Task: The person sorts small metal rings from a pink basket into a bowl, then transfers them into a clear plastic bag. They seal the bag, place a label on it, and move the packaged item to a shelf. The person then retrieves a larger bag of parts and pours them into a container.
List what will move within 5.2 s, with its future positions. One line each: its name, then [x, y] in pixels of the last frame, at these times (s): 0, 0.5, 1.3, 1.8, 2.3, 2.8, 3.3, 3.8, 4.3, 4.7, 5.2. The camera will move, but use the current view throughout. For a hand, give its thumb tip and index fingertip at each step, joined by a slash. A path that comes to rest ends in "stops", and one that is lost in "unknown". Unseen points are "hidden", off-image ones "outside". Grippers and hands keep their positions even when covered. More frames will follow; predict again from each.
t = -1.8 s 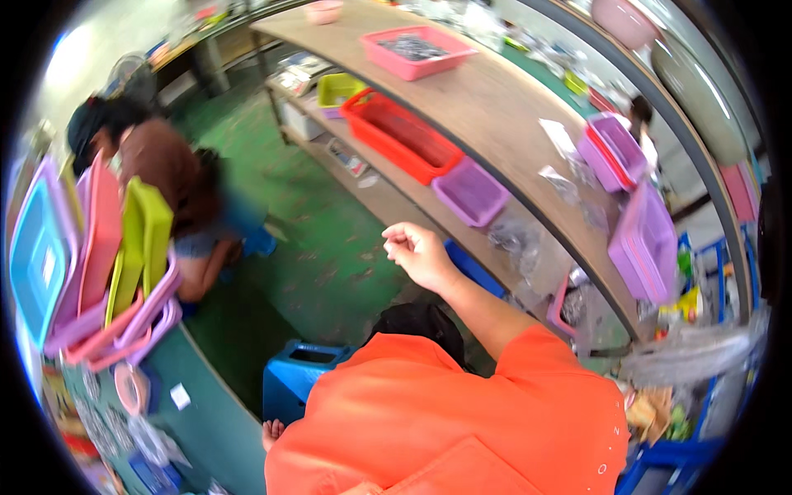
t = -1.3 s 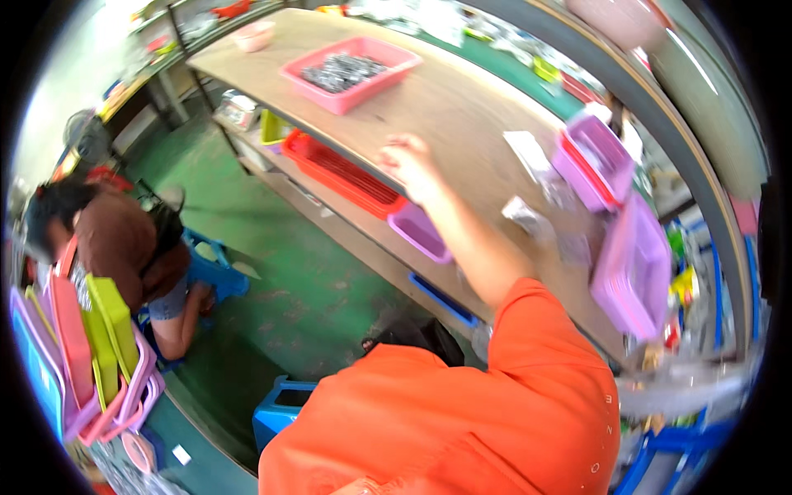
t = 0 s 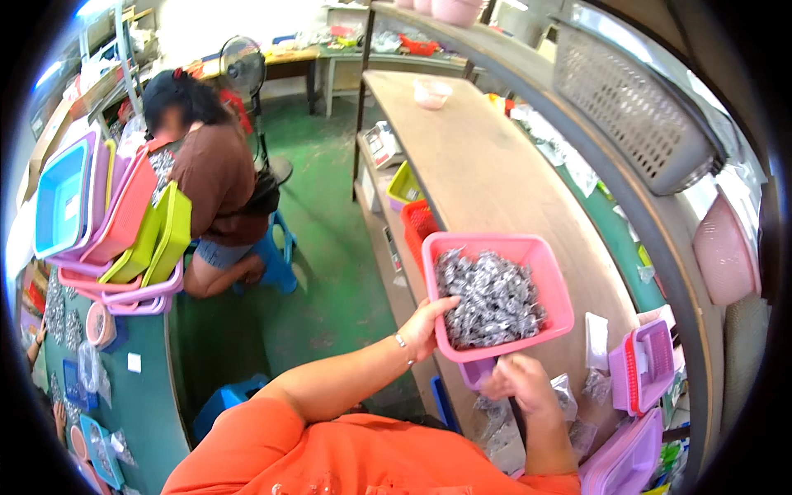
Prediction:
pink rectangular basket of metal parts: [496, 296] [489, 302] [383, 369] [391, 360] [398, 361] [392, 329] [392, 329] [392, 329] [392, 329] hidden hidden
left hand: [454, 299]/[458, 295] [437, 327]/[442, 313] [381, 449]/[367, 429] [412, 445]/[375, 443] [388, 442]/[365, 469] [375, 358]/[353, 355] [341, 380]/[324, 378] [318, 376]/[304, 379] [457, 190]/[440, 173] [489, 148]/[477, 135] [532, 102]/[528, 100]
right hand: [502, 361]/[499, 365] [551, 304]/[548, 288] [427, 295]/[402, 284] [396, 300]/[368, 299] [425, 244]/[415, 248] [523, 251]/[519, 252] [556, 283]/[553, 285] [565, 223]/[564, 220] [579, 136]/[581, 130] [579, 135]/[581, 127] [585, 137]/[591, 135]

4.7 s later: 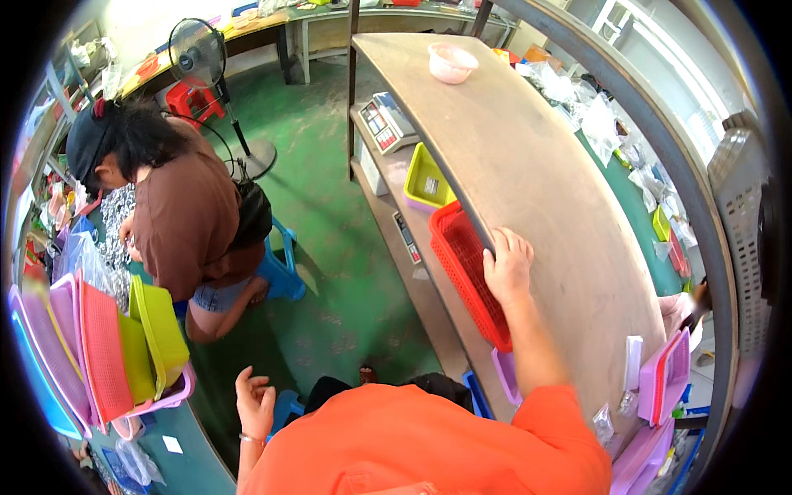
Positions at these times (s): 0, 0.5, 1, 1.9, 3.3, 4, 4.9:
small round pink bowl of rings: [452, 63] [452, 63] [453, 68] [460, 79] [489, 164] [498, 167] [510, 172]
small white paper label: hidden hidden hidden [468, 86] [477, 159] [488, 161] [493, 181]
left hand: [270, 389]/[251, 368] [382, 186]/[380, 171] [447, 64]/[440, 73] [434, 73]/[438, 69] [503, 136]/[514, 134] [514, 140]/[528, 138] [512, 148]/[523, 142]
right hand: [489, 253]/[496, 232] [504, 251]/[522, 240] [509, 258]/[522, 247] [506, 256]/[519, 244] stops

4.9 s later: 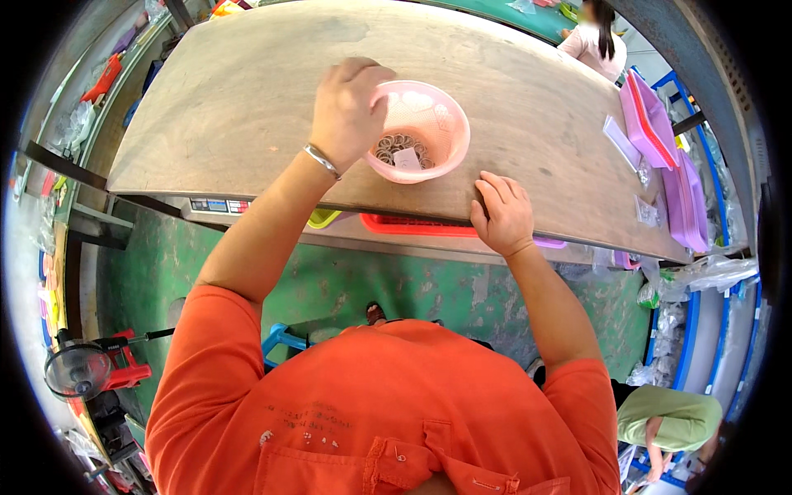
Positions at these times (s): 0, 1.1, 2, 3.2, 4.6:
small round pink bowl of rings: [415, 131] [409, 130] [409, 130] [409, 130] [523, 169]
small white paper label: [407, 158] [416, 140] [406, 153] [412, 139] [524, 180]
left hand: [385, 100]/[389, 79] [414, 136]/[418, 135] [400, 143]/[411, 142] [421, 124]/[444, 112] [468, 178]/[462, 159]

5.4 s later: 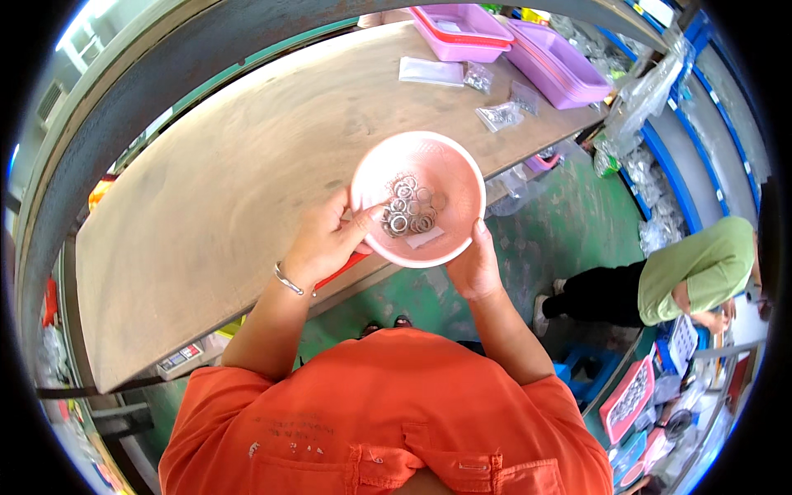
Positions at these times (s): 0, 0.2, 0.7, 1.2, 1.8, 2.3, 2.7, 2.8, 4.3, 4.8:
small round pink bowl of rings: [417, 199] [442, 210] [514, 264] [579, 308] [615, 349] [587, 422] [561, 447] [567, 455] stops
small white paper label: [424, 236] [441, 247] [507, 293] [581, 326] [619, 356] [593, 410] [565, 439] hidden hidden [608, 446]
left hand: [374, 208]/[374, 196] [380, 219]/[388, 209] [441, 244]/[448, 232] [548, 261]/[547, 251] [622, 293]/[622, 291] [629, 329]/[627, 333] [628, 364]/[624, 366] [627, 368]/[623, 369] [619, 400]/[615, 401] [621, 403]/[619, 405]
right hand: [485, 220]/[450, 194] [500, 240]/[471, 212] [555, 318]/[540, 273] [612, 352]/[596, 314] [629, 386]/[623, 362] [585, 432]/[582, 427] [551, 452]/[549, 455] [551, 455]/[547, 458] [603, 443]/[609, 446] [666, 404]/[671, 407]

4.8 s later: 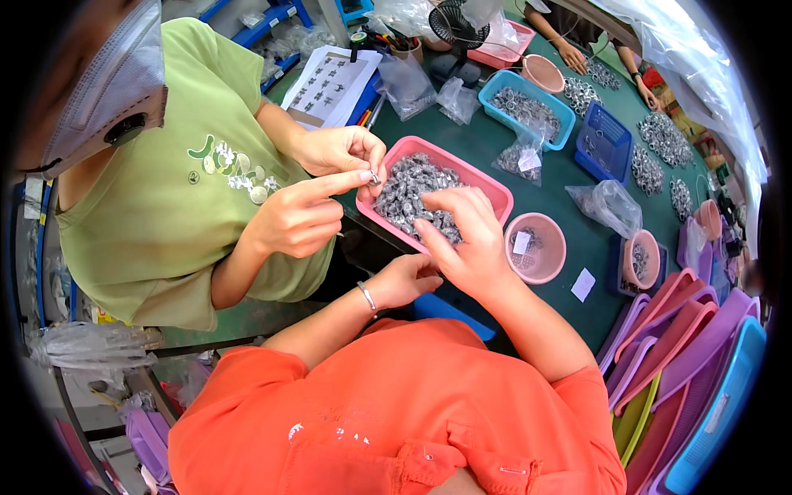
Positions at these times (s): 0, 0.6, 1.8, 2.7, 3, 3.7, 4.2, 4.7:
small silver metal ring: [374, 178] [380, 179] [429, 246] hidden hidden hidden hidden hidden
small silver metal ring: hidden hidden hidden hidden hidden [359, 185] [394, 198] [457, 227]
left hand: [440, 284]/[444, 274] [431, 282]/[437, 271] [422, 253]/[423, 238] [427, 233]/[429, 224] [461, 231]/[465, 220] [425, 260]/[426, 255] [414, 237]/[415, 218] [441, 228]/[449, 218]
right hand: [426, 225]/[432, 204] [385, 193]/[390, 187] [439, 254]/[440, 242] [503, 222]/[501, 218] [529, 246]/[528, 240] [377, 204]/[377, 183] [408, 206]/[412, 195] [464, 234]/[473, 225]

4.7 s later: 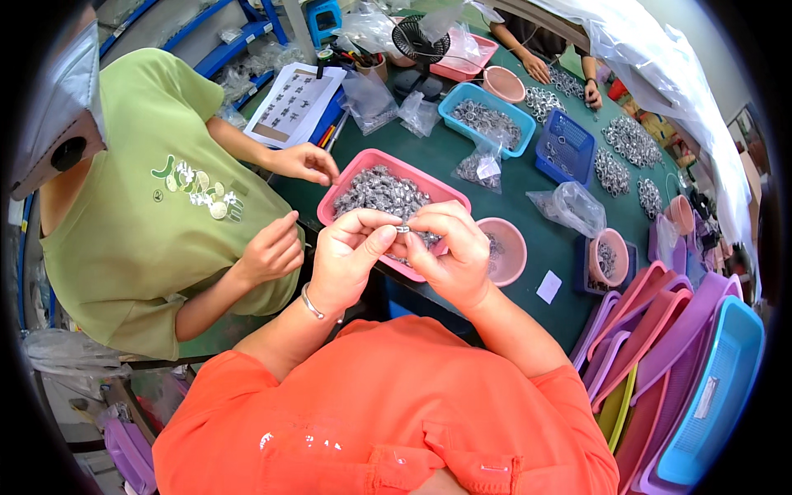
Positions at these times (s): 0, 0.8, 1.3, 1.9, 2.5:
small silver metal ring: [402, 229] [350, 174] [344, 174] [356, 162] [350, 161]
left hand: [387, 230]/[395, 221] [340, 176]/[345, 169] [336, 178]/[341, 172] [349, 171]/[347, 156] [345, 169]/[346, 157]
right hand: [410, 236]/[417, 226] [354, 181]/[358, 170] [349, 178]/[353, 172] [361, 169]/[364, 154] [359, 169]/[359, 157]

